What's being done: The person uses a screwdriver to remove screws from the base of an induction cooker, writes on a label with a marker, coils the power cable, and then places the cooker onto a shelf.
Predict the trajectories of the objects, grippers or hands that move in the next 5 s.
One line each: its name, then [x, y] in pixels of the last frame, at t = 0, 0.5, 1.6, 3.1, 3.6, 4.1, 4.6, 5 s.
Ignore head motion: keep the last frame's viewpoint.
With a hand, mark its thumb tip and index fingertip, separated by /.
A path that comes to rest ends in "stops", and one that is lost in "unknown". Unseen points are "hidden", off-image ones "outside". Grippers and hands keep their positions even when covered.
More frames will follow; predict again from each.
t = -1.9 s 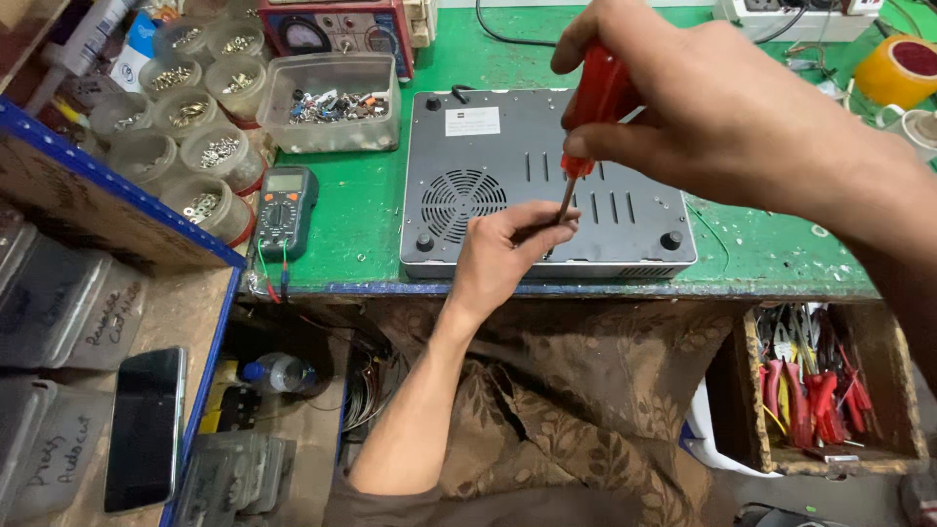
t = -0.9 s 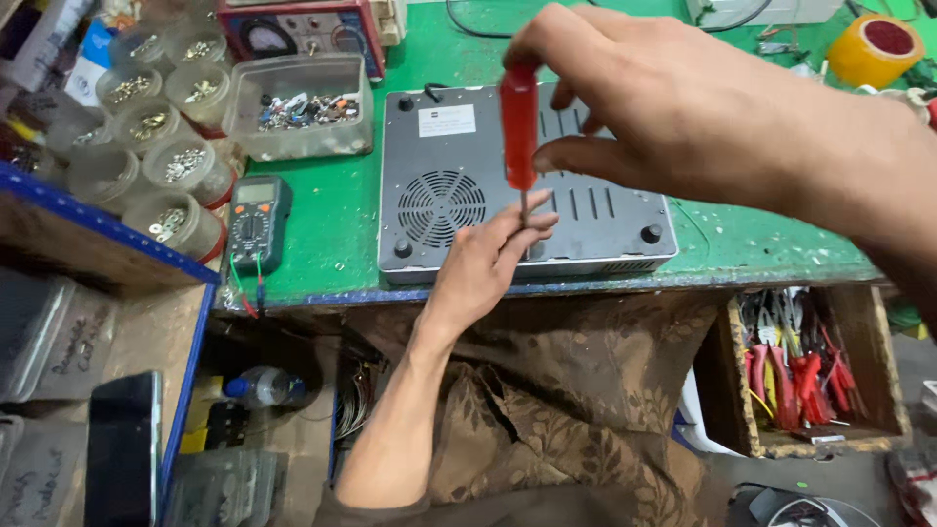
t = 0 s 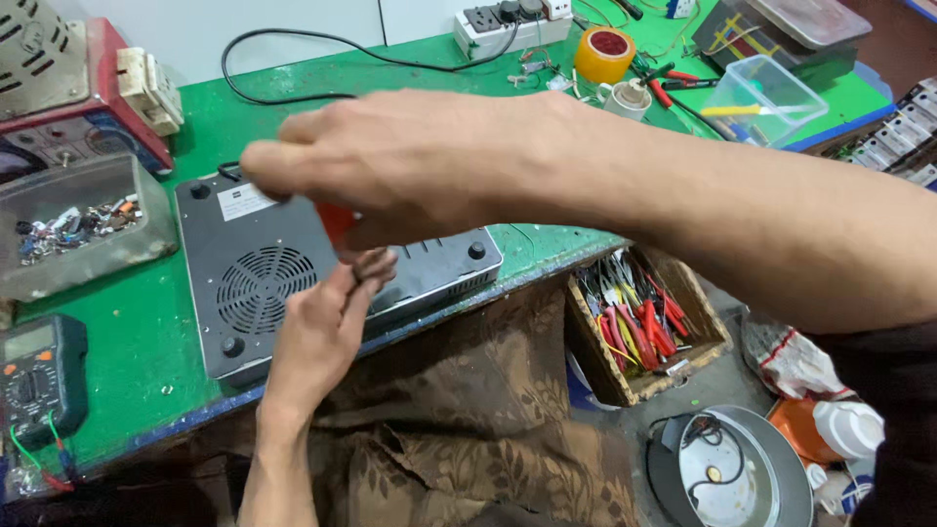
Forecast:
red-handled screwdriver: [340, 228] [357, 234] [314, 217] [619, 134] [624, 133] [650, 109] [630, 125] [607, 157]
small screw: hidden hidden hidden hidden hidden [487, 147] [470, 160] [456, 165]
left hand: [377, 282]/[386, 252] [385, 286]/[383, 275] [369, 281]/[382, 260] [536, 159]/[541, 151] [503, 131]/[503, 127] [471, 130]/[477, 147] [457, 150]/[471, 161] [444, 155]/[453, 165]
right hand: [341, 221]/[305, 184] [361, 240]/[351, 211] [296, 242]/[283, 161] [619, 133]/[651, 76] [627, 134]/[659, 81] [676, 105]/[757, 61] [651, 124]/[741, 77] [631, 158]/[718, 126]

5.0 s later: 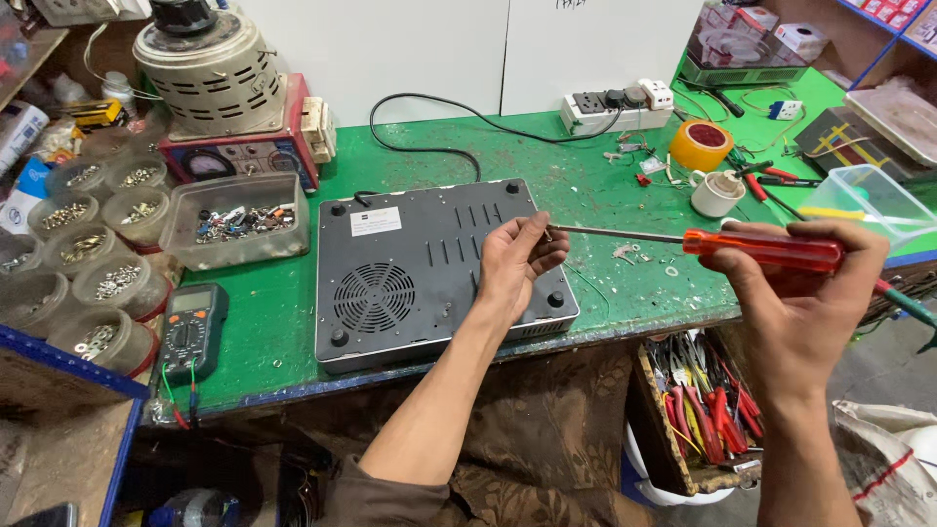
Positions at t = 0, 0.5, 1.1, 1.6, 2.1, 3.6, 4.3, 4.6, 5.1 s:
red-handled screwdriver: [698, 242] [691, 240] [519, 106] [435, 93] [425, 98] [414, 98] stops
small screw: [552, 227] [535, 213] [451, 181] [420, 178] [416, 180] hidden hidden hidden hidden
left hand: [544, 217]/[549, 227] [576, 268]/[570, 268] [435, 179]/[437, 153] [413, 198]/[406, 200] [413, 195]/[406, 199] [438, 144]/[434, 128] [430, 164]/[426, 146] [424, 213]/[419, 191] [430, 213]/[421, 187]
right hand: [721, 246]/[810, 231] [722, 246]/[793, 239] [524, 105]/[549, 37] [447, 97]/[446, 46] [440, 101]/[432, 54] [393, 81]/[423, 62] [408, 95]/[434, 61] [405, 89]/[444, 58] [406, 86]/[438, 54]

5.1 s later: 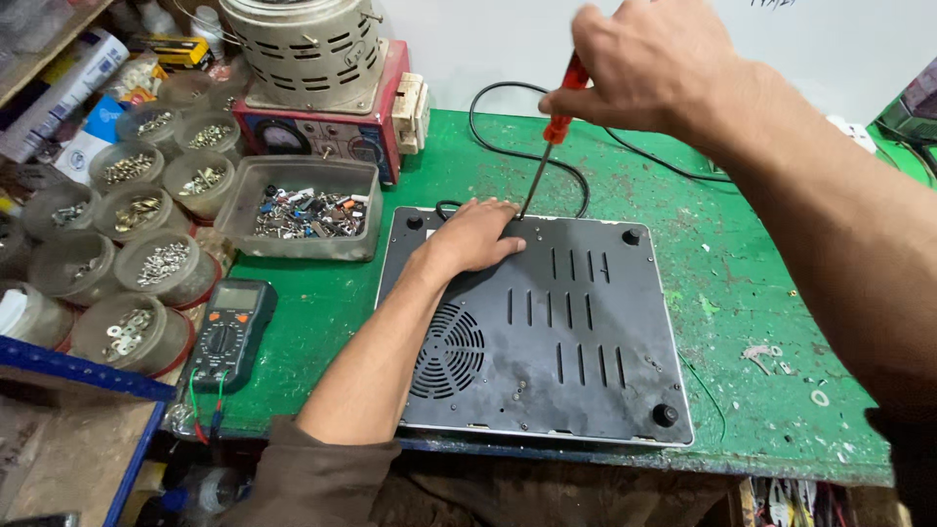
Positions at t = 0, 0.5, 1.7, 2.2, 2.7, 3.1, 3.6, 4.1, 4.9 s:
red-handled screwdriver: [558, 126] [563, 135] hidden hidden outside outside outside stops
black induction cooker: [529, 319] [529, 319] [529, 319] [529, 319] [529, 319] [541, 327] [550, 350] [609, 406] [687, 399]
left hand: [522, 244]/[518, 206] [528, 244]/[519, 207] [413, 260]/[381, 292] [422, 395]/[416, 363] [420, 437]/[406, 389] [415, 412]/[419, 391] [438, 441]/[437, 433] outside [402, 385]/[474, 356]
right hand: [544, 103]/[598, 63] [563, 115]/[585, 77] unknown

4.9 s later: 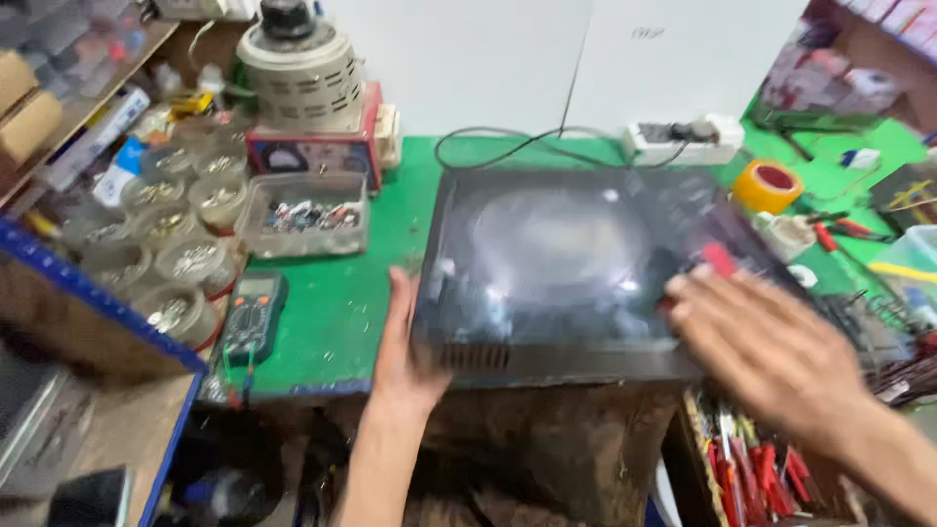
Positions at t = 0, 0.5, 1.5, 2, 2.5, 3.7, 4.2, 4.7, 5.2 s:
black induction cooker: [600, 271] [545, 312] [537, 276] stops
red tape label: [719, 261] [719, 261] [719, 261] [629, 308] [626, 315] [650, 359] [688, 388] [597, 410] [567, 371]
left hand: [402, 275]/[451, 268] [417, 333]/[417, 305] [417, 282]/[399, 256] [444, 298]/[441, 272] [439, 300]/[441, 276] [565, 376]/[539, 303] [652, 379]/[655, 386] [545, 408]/[549, 403] [525, 373]/[521, 352]
right hand: [710, 339]/[675, 309] [613, 382]/[590, 359] [649, 295]/[641, 274] [615, 289]/[616, 282] [622, 286]/[617, 278] [686, 369]/[694, 384] [730, 407]/[727, 419] [644, 417]/[634, 412] [593, 374]/[601, 375]

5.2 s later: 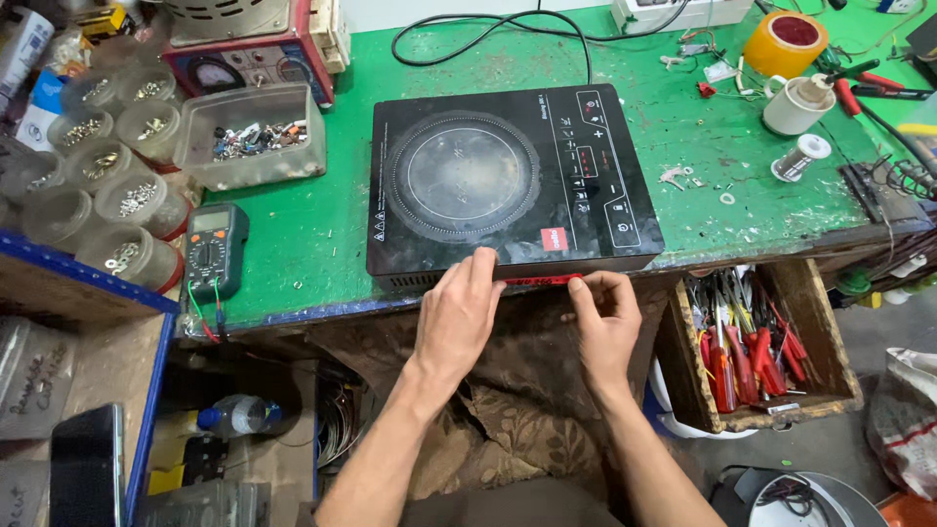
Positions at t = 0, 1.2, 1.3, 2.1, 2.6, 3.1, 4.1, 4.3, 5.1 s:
red tape label: [539, 280] [532, 274] [534, 274] [535, 162] stops
black marker pen: hidden hidden hidden hidden hidden [863, 106] [588, 379] [609, 382] [636, 334]
black marker cap: hidden hidden hidden hidden hidden hidden [534, 376] [551, 386] [488, 293]
left hand: [500, 286]/[493, 264] [498, 286]/[480, 217] [494, 286]/[479, 217] [484, 277]/[474, 216] [450, 291]/[447, 256] [435, 287]/[443, 271] [535, 391]/[524, 379] [561, 399]/[540, 390] [477, 296]/[492, 291]
right hand: [576, 280]/[585, 280] [562, 275]/[608, 233] [574, 275]/[615, 234] [644, 253]/[638, 238] outside/[934, 60] [905, 81]/[908, 65] [629, 398]/[601, 370] [613, 366]/[580, 378] [622, 317]/[628, 303]

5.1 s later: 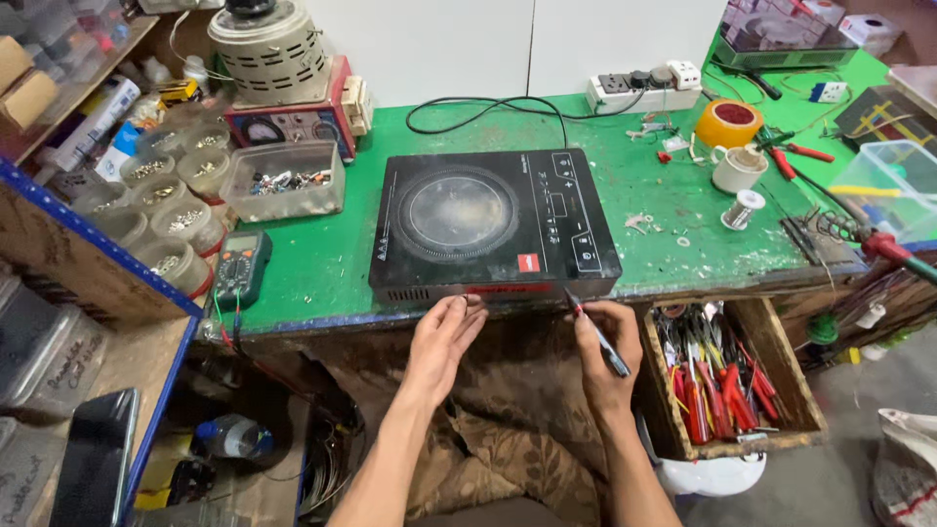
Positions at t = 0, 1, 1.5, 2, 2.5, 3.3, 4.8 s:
black induction cooker: [490, 222] [495, 185] stops
black marker pen: [597, 334] [576, 229] [584, 228] [593, 220] stops
black marker cap: [471, 300] [453, 230] stops
left hand: [462, 301]/[476, 300] [453, 233]/[468, 228] stops
right hand: [584, 318]/[590, 308] [549, 207]/[557, 197] [556, 206]/[564, 196] [569, 199]/[576, 188] stops

